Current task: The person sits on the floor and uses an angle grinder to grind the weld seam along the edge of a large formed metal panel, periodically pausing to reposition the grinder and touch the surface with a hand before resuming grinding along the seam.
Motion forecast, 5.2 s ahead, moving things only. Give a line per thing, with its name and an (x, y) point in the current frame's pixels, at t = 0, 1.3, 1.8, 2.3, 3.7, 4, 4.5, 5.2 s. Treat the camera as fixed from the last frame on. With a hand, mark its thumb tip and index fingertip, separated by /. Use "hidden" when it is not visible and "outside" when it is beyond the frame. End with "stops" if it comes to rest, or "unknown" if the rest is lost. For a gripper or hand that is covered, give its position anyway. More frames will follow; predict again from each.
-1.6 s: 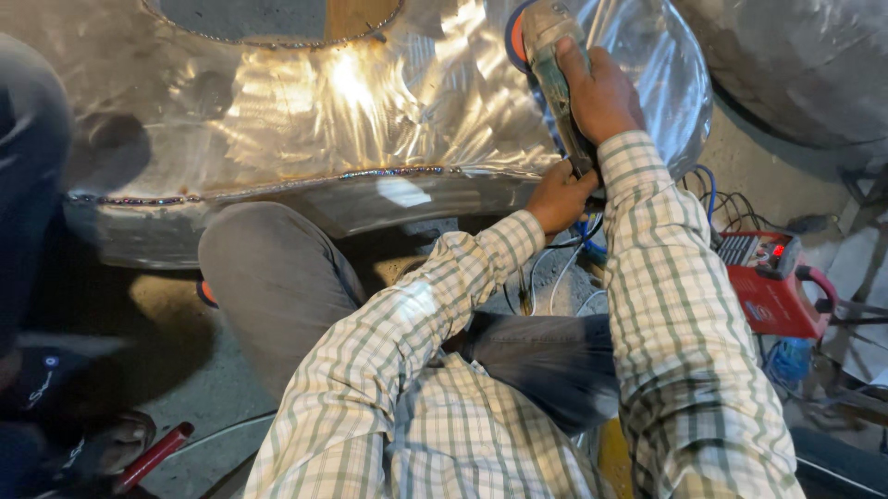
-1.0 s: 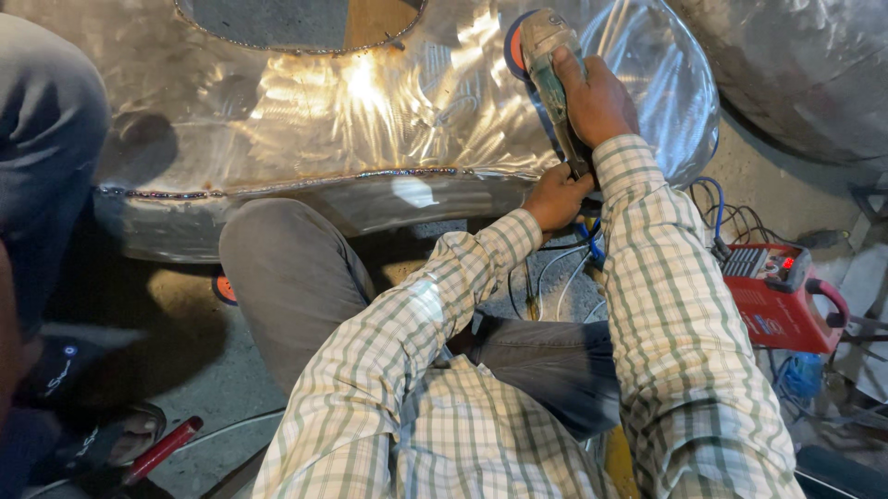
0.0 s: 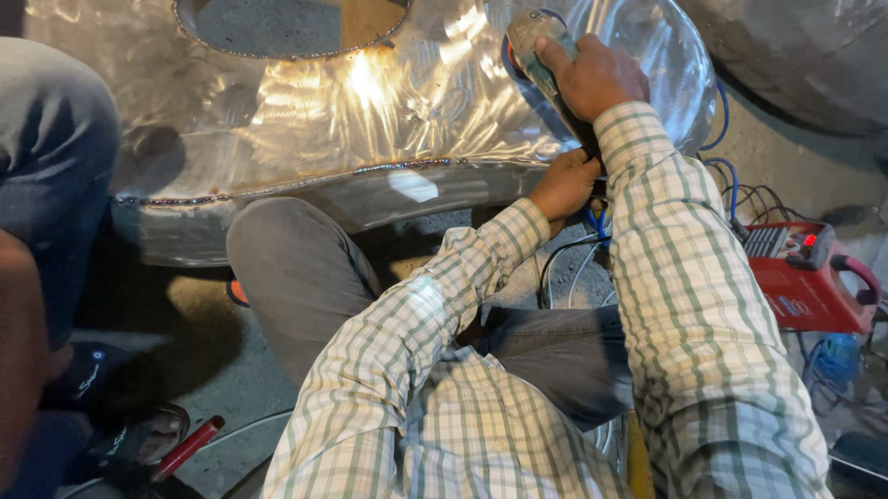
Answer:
green angle grinder with orange disc: (549, 76) (656, 303) (657, 342) (644, 335) (633, 301) (623, 304) (627, 328) (629, 349)
left hand: (605, 155)/(613, 168) (505, 186)/(469, 131) (573, 280)/(574, 205) (485, 218)/(459, 168) (493, 250)/(500, 189) (461, 238)/(458, 176) (475, 304)/(469, 273) (493, 242)/(461, 223)
right hand: (530, 31)/(572, 51) (705, 310)/(644, 281) (696, 354)/(640, 321) (681, 342)/(630, 312) (668, 315)/(620, 275) (667, 319)/(608, 284) (673, 343)/(606, 310) (676, 369)/(613, 331)

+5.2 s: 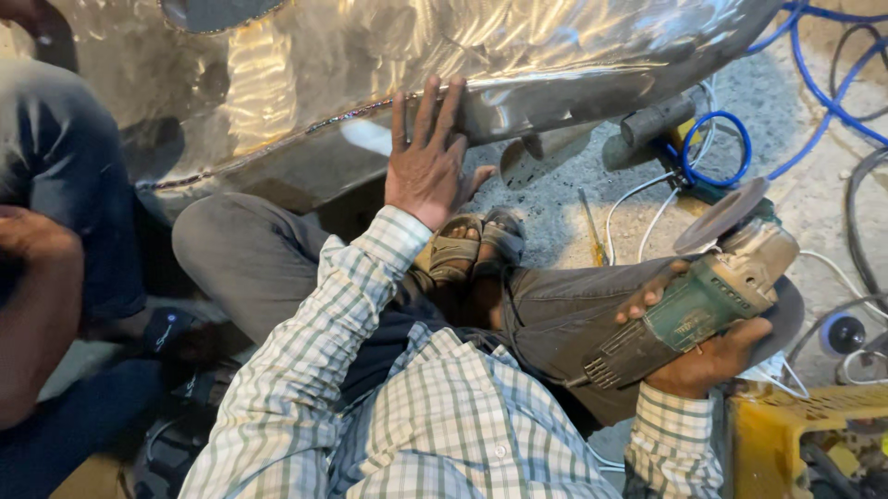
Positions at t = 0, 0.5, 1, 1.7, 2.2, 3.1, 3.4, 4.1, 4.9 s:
green angle grinder with orange disc: (697, 305) (681, 298) (681, 302) (670, 287) (680, 216) (716, 70) (714, 67) (652, 80) (615, 152)
left hand: (492, 173)/(452, 155) (621, 169)/(598, 67) (525, 155)/(489, 67) (554, 209)/(535, 127) (605, 332)/(610, 281) (840, 221)/(860, 208) (830, 208)/(847, 198) (787, 212)/(809, 197) (661, 293)/(680, 268)
right hand: (773, 334)/(675, 281) (762, 324)/(660, 264) (761, 329)/(659, 269) (748, 298)/(662, 250) (747, 227)/(675, 182) (735, 7)/(705, 74) (726, 9)/(701, 79) (658, 36)/(657, 69) (619, 123)/(626, 136)

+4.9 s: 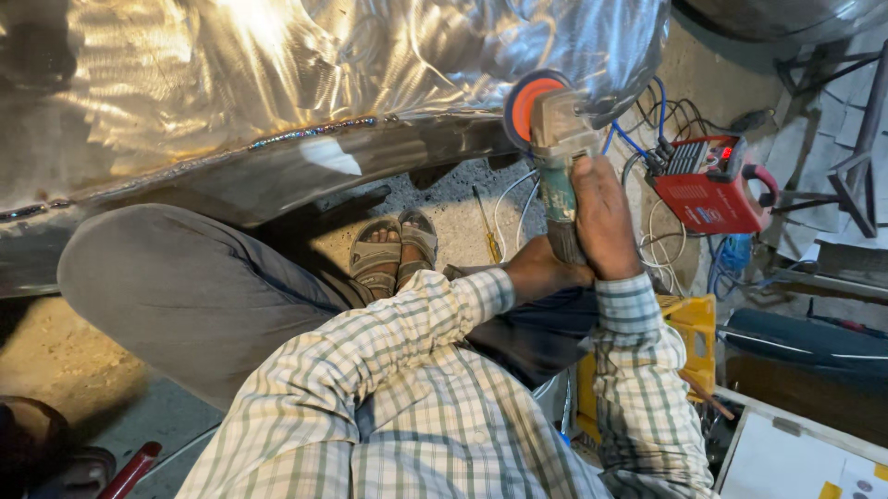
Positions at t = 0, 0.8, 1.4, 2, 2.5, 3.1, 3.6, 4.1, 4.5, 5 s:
green angle grinder with orange disc: (559, 175) (559, 155) (513, 175) (493, 188) (464, 212) (472, 194) (452, 184) (448, 202) (417, 213) (421, 208)
left hand: (590, 281)/(595, 260) (616, 260)/(609, 252) (545, 280)/(546, 261) (522, 279)/(528, 264) (503, 306)/(499, 283) (498, 304)/(496, 287) (509, 280)/(506, 267) (487, 278)/(486, 265) (459, 279)/(461, 268) (469, 278)/(468, 264)
right hand: (590, 162)/(575, 165) (574, 133)/(563, 137) (524, 172)/(514, 162) (500, 197)/(503, 175) (474, 220)/(483, 189) (478, 209)/(488, 183) (449, 193)/(459, 163) (438, 214)/(451, 176) (412, 229)/(431, 186) (415, 223)/(432, 180)

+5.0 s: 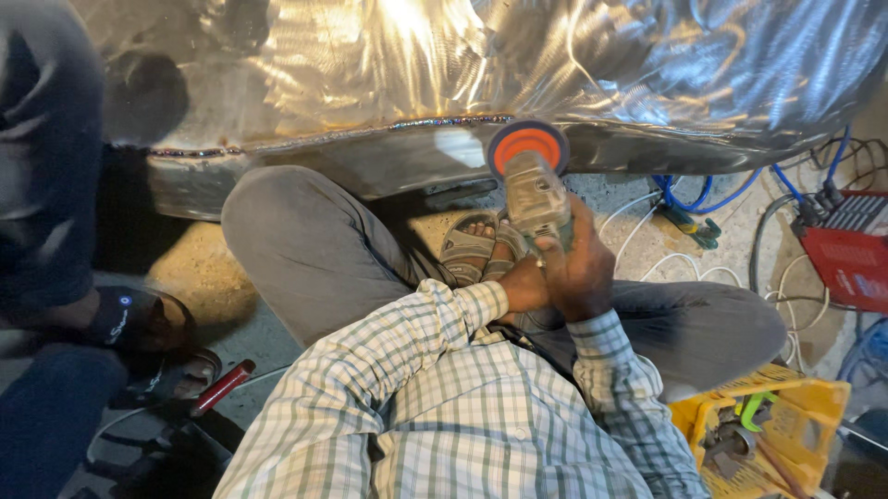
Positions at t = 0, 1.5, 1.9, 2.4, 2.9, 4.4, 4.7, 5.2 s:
green angle grinder with orange disc: (540, 215) (579, 153) (580, 154) (580, 180) (576, 171) (566, 164) (574, 149) (572, 128)
left hand: (568, 296)/(570, 282) (628, 296)/(641, 278) (621, 295)/(627, 274) (586, 287)/(591, 279) (595, 296)/(597, 276) (604, 299)/(616, 272) (612, 296)/(624, 279) (609, 278)/(614, 266)
right hand: (539, 232)/(567, 191) (589, 156)/(608, 137) (586, 162)/(605, 139) (564, 202)/(597, 165) (569, 188)/(597, 157) (561, 177)/(584, 149) (556, 159)/(583, 132) (556, 134)/(589, 122)

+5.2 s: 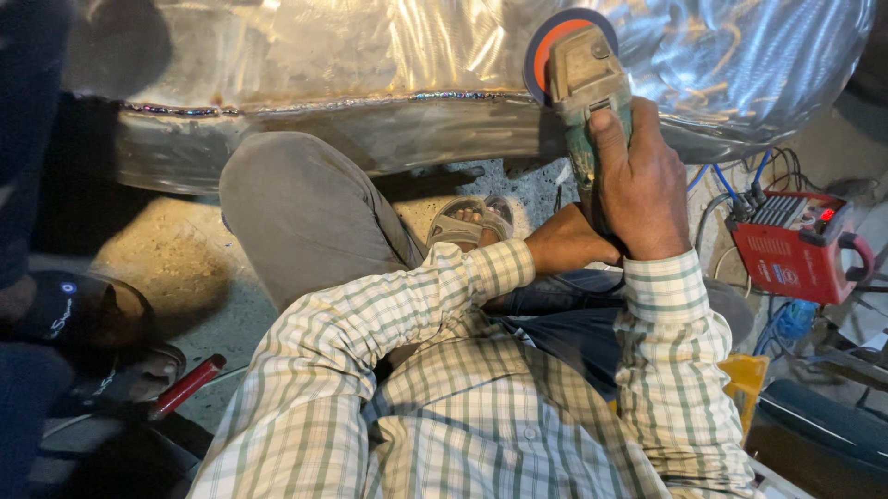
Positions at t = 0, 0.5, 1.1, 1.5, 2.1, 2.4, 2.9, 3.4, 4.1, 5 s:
green angle grinder with orange disc: (592, 111) (566, 125) (572, 146) (576, 156) (595, 165) (621, 203) (762, 278) (763, 317) (732, 308) (795, 311)
large welded steel panel with oval hole: (423, 30) (423, 30) (423, 30) (423, 30) (423, 30) (423, 30) (423, 30) outside outside outside
left hand: (613, 261)/(615, 250) (609, 267)/(621, 243) (601, 284)/(611, 259) (606, 295)/(608, 272) (605, 295)/(598, 273) (586, 314)/(572, 290) (576, 269)/(604, 231) (644, 147)/(726, 124) (642, 100)/(718, 66) (375, 260)/(355, 172)
right hand: (595, 112)/(616, 104) (579, 133)/(601, 109) (573, 158)/(594, 131) (576, 166)/(595, 141) (610, 174)/(598, 161) (640, 227)/(620, 198) (779, 301)/(743, 259) (789, 340)/(766, 295) (764, 326)/(736, 290) (854, 330)/(782, 288)

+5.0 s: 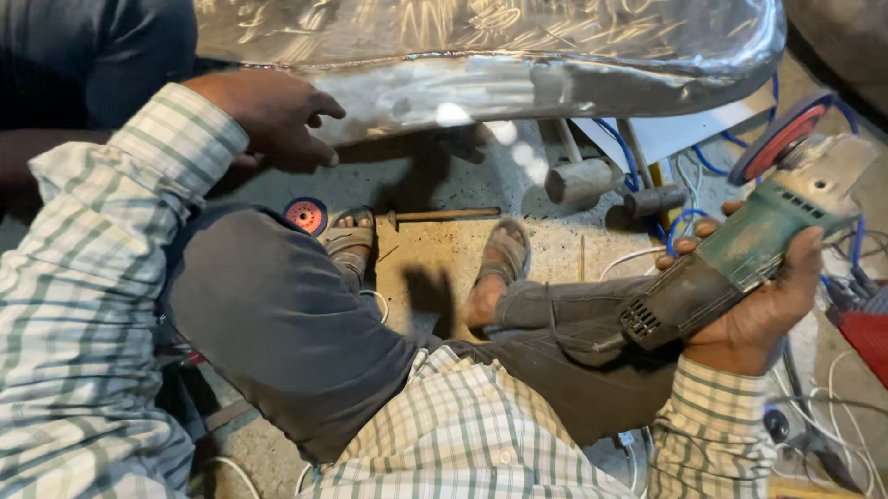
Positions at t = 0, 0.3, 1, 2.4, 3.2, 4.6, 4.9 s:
green angle grinder with orange disc: (752, 238) (798, 175) (638, 51) (596, 127) (579, 103) (557, 102) (557, 103)
large welded steel panel with oval hole: (437, 25) (437, 27) (438, 64) stops
left hand: (321, 165)/(324, 108) (316, 100)/(318, 54) (328, 71)/(340, 43) (558, 200)/(565, 166) (549, 174)/(554, 149) (545, 161)/(551, 147) (555, 163)/(560, 165)
right hand: (822, 243)/(735, 219) (870, 179)/(779, 168) (719, 47)/(651, 27) (605, 132)/(602, 144) (577, 95)/(577, 99) (566, 93)/(559, 103) (566, 92)/(561, 102)

